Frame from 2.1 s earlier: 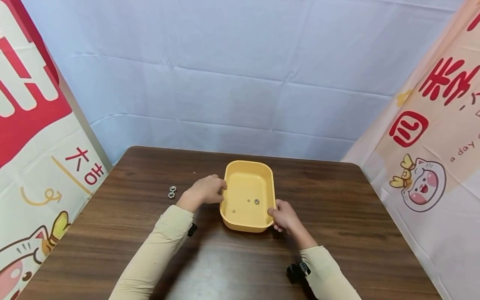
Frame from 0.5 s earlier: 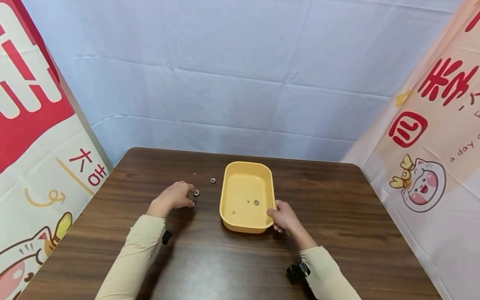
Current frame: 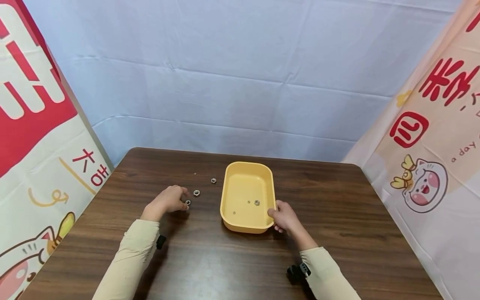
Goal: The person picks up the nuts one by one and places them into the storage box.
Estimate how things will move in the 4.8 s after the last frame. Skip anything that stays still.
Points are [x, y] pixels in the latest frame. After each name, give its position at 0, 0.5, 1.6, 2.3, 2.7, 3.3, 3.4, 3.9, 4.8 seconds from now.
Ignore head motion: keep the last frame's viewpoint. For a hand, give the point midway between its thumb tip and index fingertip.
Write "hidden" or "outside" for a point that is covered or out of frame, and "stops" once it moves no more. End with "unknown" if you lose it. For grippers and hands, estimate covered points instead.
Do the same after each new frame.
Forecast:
silver hex nut: [187, 203] [187, 203] [190, 204] [188, 211] [188, 207] [192, 203] [195, 204] [205, 203] [218, 196]
left hand: [195, 202] [193, 203] [196, 204] [194, 212] [194, 208] [197, 205] [200, 205] [210, 203] [224, 197]

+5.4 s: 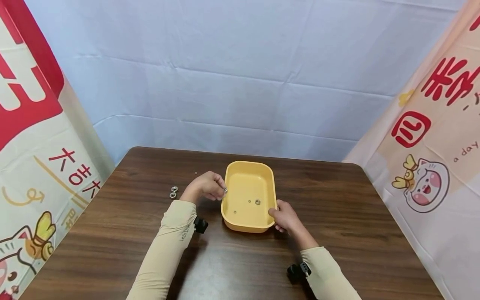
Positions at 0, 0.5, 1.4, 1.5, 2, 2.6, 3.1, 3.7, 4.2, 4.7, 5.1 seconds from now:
silver hex nut: [226, 190] [233, 189] hidden hidden hidden hidden hidden hidden hidden [242, 195] [242, 195]
left hand: [231, 192] [238, 190] [243, 190] [243, 190] [247, 189] [252, 191] [249, 192] [256, 193] [251, 195] [245, 191] [237, 188]

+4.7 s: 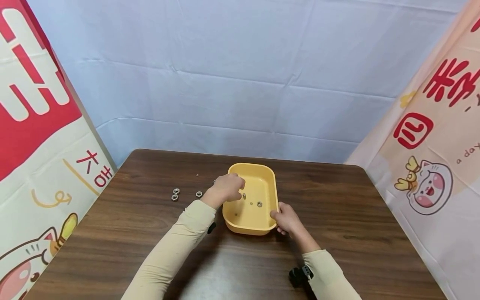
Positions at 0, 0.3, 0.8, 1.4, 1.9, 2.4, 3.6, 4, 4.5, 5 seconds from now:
left hand: [247, 192] [239, 190] [227, 190] [217, 192] [209, 195] [205, 196] [206, 196] [205, 195] [206, 196] [207, 199]

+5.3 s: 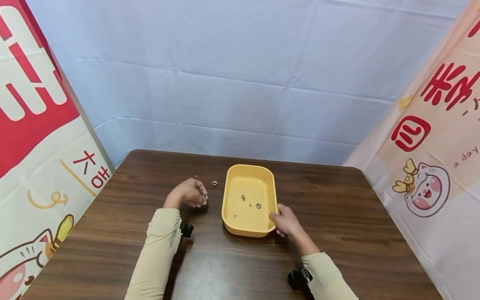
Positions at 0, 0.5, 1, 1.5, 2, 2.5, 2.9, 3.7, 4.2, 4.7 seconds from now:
silver hex nut: [205, 197] [217, 193] [228, 191] [237, 193] [240, 198] [243, 202] stops
left hand: [210, 199] [221, 195] [233, 193] [243, 192] [250, 195] [252, 198] [252, 196] [253, 194] [241, 189] [229, 189]

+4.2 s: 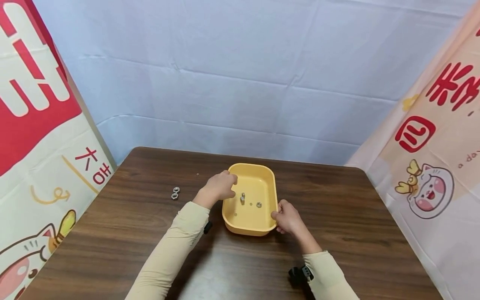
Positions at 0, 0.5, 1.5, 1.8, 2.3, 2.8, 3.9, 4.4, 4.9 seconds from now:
left hand: [241, 188] [229, 187] [220, 187] [220, 183] [217, 181] [222, 181] [220, 186] stops

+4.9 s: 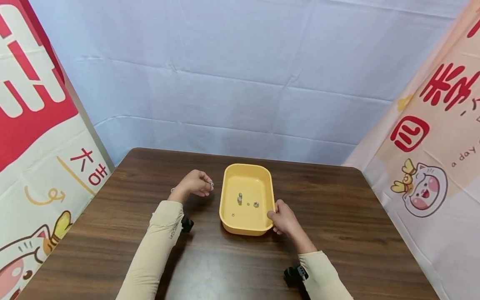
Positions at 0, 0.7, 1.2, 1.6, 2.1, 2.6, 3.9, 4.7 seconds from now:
silver hex nut: [212, 185] [220, 187] [226, 186] [231, 189] [237, 194] hidden [253, 199] [253, 199]
left hand: [217, 186] [225, 189] [231, 190] [235, 190] [242, 194] [247, 192] [254, 195] [246, 188]

